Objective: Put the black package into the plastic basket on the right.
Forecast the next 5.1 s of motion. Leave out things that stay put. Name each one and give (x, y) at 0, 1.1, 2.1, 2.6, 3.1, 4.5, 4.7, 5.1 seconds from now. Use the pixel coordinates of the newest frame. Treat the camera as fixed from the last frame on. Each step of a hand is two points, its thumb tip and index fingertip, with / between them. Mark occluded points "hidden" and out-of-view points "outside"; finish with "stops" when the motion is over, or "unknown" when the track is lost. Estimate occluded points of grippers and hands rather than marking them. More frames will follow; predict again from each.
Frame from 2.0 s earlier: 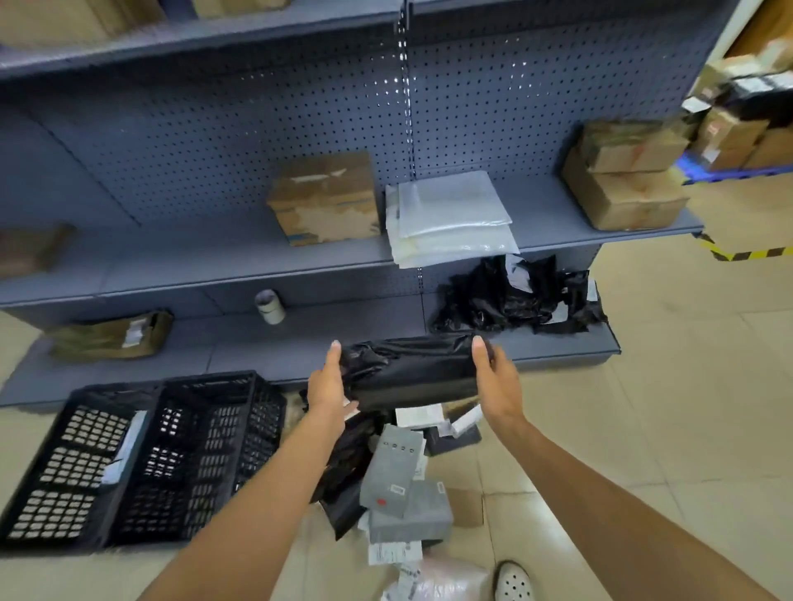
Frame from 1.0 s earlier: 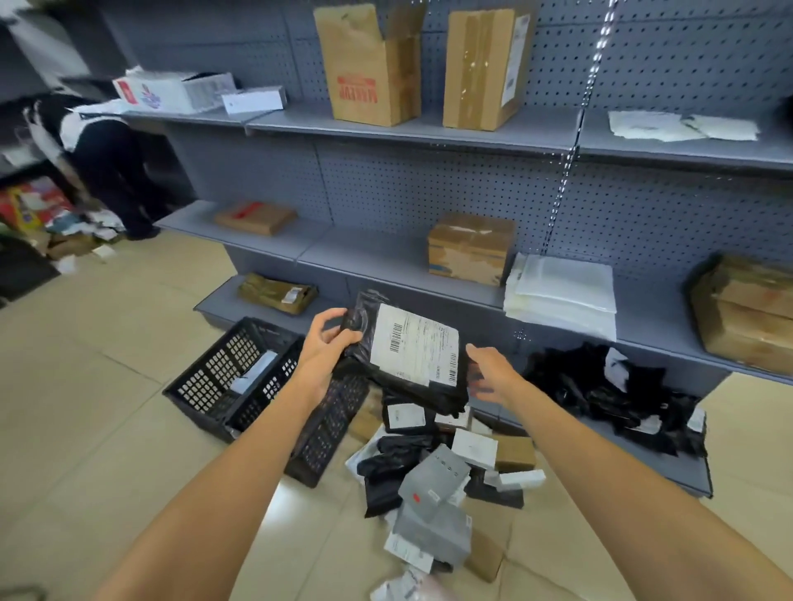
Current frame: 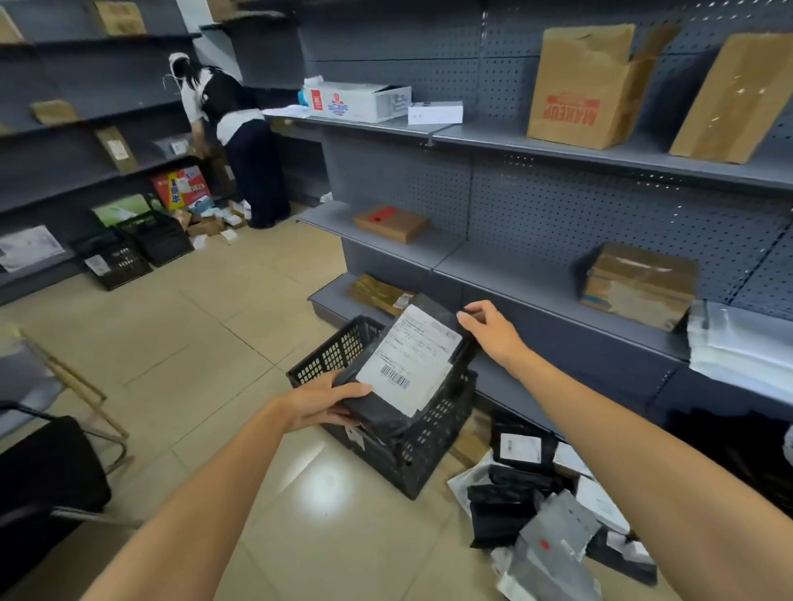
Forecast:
black package with white label: (406, 366) (341, 281) (373, 286) (390, 355) (395, 401) (383, 432) stops
left hand: (374, 393)/(368, 379) (323, 281)/(319, 288) (349, 273)/(348, 282) (372, 332)/(365, 344) (382, 382)/(378, 391) (369, 420)/(379, 411) (374, 408)/(382, 407) (385, 376)/(389, 379)
right hand: (459, 314)/(464, 313) (390, 268)/(385, 285) (397, 283)/(392, 287) (407, 343)/(402, 345) (403, 395)/(401, 396) (400, 425)/(399, 428) (400, 418)/(400, 421) (409, 392)/(404, 394)

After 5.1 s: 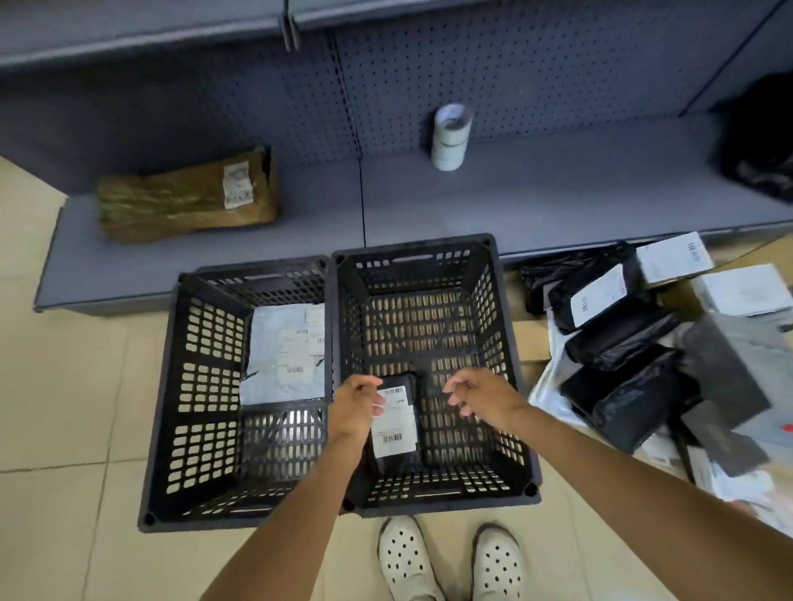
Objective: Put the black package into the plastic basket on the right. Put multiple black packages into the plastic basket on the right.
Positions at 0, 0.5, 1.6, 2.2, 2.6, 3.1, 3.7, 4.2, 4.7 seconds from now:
black package with white label: (616, 375) (616, 375) (616, 375) (616, 375) (625, 380) (633, 367) (616, 346) (604, 289) (573, 276)
left hand: (370, 385)/(382, 385) (433, 320)/(448, 317) (732, 415)/(749, 418) (637, 418)/(644, 413) (589, 408)/(583, 392) (624, 410)/(610, 367) (602, 365)/(597, 329) (590, 317)/(566, 289) (564, 296)/(544, 272)
right hand: (454, 384)/(446, 395) (544, 343)/(531, 361) outside (672, 436)/(669, 442) (619, 402)/(647, 399) (671, 375)/(655, 381) (665, 355)/(650, 354) (643, 324)/(627, 316) (606, 302)/(581, 302)

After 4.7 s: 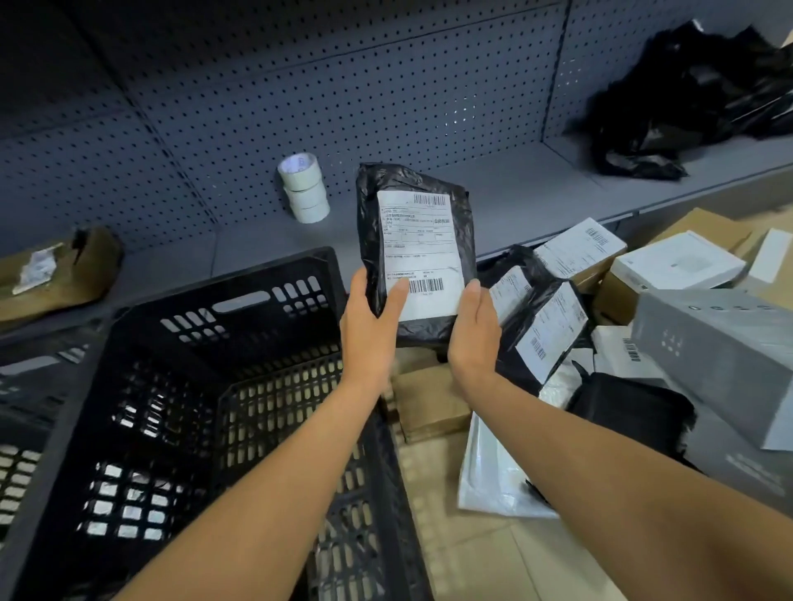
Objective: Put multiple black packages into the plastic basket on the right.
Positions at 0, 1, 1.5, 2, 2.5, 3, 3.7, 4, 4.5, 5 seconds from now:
black package with white label: (418, 254) (182, 403) (191, 550) outside outside (229, 559) stops
black package with white label: (545, 333) (545, 333) (545, 333) (545, 333) (545, 333) (545, 333) (546, 336) (548, 342) (554, 321) (430, 211)
left hand: (403, 277)/(378, 258) (156, 426)/(112, 396) (165, 516)/(154, 528) (185, 575)/(160, 574) (195, 523)/(189, 504) (325, 272)/(331, 279) (519, 387)/(489, 320) (521, 364)/(493, 324) (518, 343)/(500, 326) (381, 285)/(371, 243)
right hand: (478, 282)/(454, 298) (247, 360)/(262, 338) (248, 500)/(263, 468) (255, 576)/(259, 553) (246, 528)/(253, 510) (387, 285)/(370, 280) (553, 366)/(536, 375) (561, 367)/(537, 379) (573, 357)/(545, 364) (490, 224)/(455, 269)

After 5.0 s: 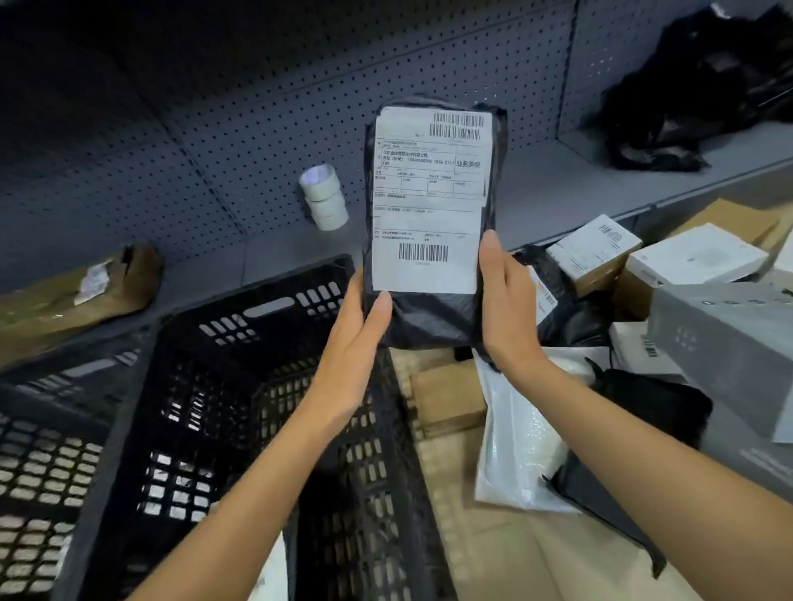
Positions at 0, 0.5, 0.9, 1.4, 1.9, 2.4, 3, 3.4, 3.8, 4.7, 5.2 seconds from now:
black package with white label: (431, 221) (248, 312) (210, 445) (218, 492) (230, 546) (227, 552) (225, 561) stops
black package with white label: (541, 291) (541, 291) (541, 291) (541, 291) (541, 291) (541, 291) (541, 291) (541, 291) (541, 291) (525, 317) (508, 339)
left hand: (388, 290)/(379, 252) (224, 392)/(197, 331) (154, 445)/(149, 470) (166, 485)/(149, 501) (199, 572)/(175, 517) (191, 583)/(211, 489) (252, 398)/(261, 400) (352, 309)/(362, 311) (475, 354)/(477, 320) (504, 327)/(475, 299) (493, 335)/(488, 328)
right hand: (486, 230)/(459, 272) (300, 317)/(311, 346) (243, 429)/(270, 451) (250, 478)/(284, 493) (251, 552)/(276, 552) (244, 561)/(272, 551) (265, 447)/(274, 443) (404, 324)/(395, 337) (513, 375)/(512, 371) (533, 359)/(519, 354) (543, 365)/(521, 367)

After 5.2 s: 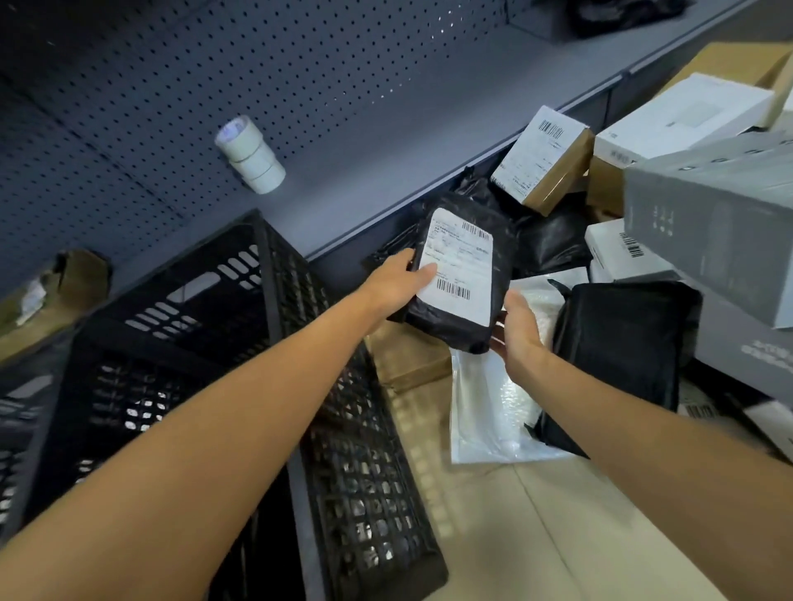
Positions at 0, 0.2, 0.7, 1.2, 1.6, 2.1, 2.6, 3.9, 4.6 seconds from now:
black package with white label: (458, 270) (455, 258) (430, 229) (258, 241) outside outside outside outside outside
left hand: (433, 269)/(432, 262) (425, 286)/(421, 249) (408, 281)/(400, 237) (168, 276)/(199, 218) outside outside outside outside/(110, 599) outside
right hand: (504, 292)/(480, 300) (512, 269)/(472, 288) (502, 224)/(457, 239) (391, 220)/(359, 264) (33, 321)/(70, 356) outside outside outside/(1, 591) outside

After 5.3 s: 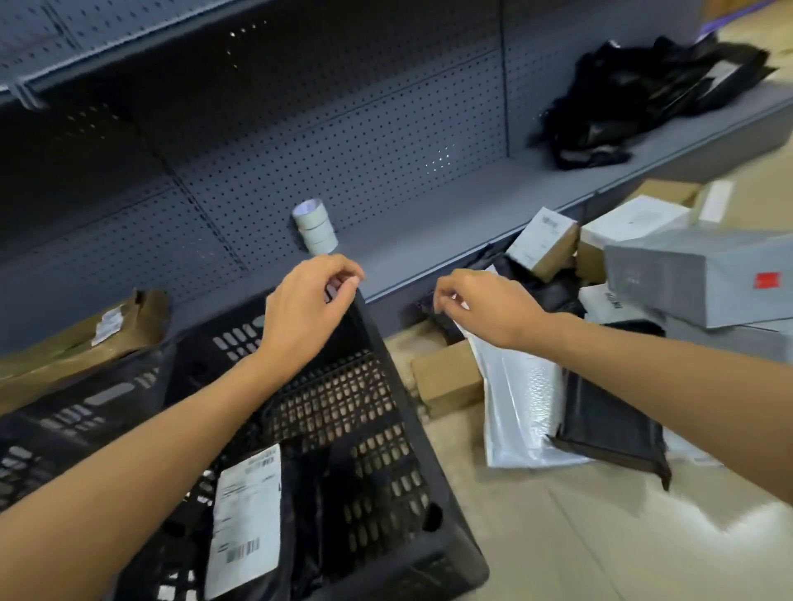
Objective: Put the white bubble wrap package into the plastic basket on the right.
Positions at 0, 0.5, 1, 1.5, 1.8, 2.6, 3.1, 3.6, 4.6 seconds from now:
white bubble wrap package: (523, 397) (523, 397) (530, 386) (536, 388) (538, 357) (497, 275) (450, 210) (361, 202) (214, 310)
left hand: (352, 277)/(361, 278) (527, 391)/(525, 368) (541, 442)/(510, 390) (523, 397)/(518, 398) (538, 356)/(525, 356) (469, 239)/(478, 245) (391, 264)/(344, 243) (293, 266)/(289, 250) (129, 352)/(134, 338)
right hand: (444, 299)/(440, 309) (596, 382)/(579, 345) (581, 448)/(552, 395) (574, 444)/(566, 390) (540, 439)/(545, 360) (525, 284)/(523, 268) (521, 190)/(516, 185) (416, 236)/(421, 223) (321, 321)/(319, 310)

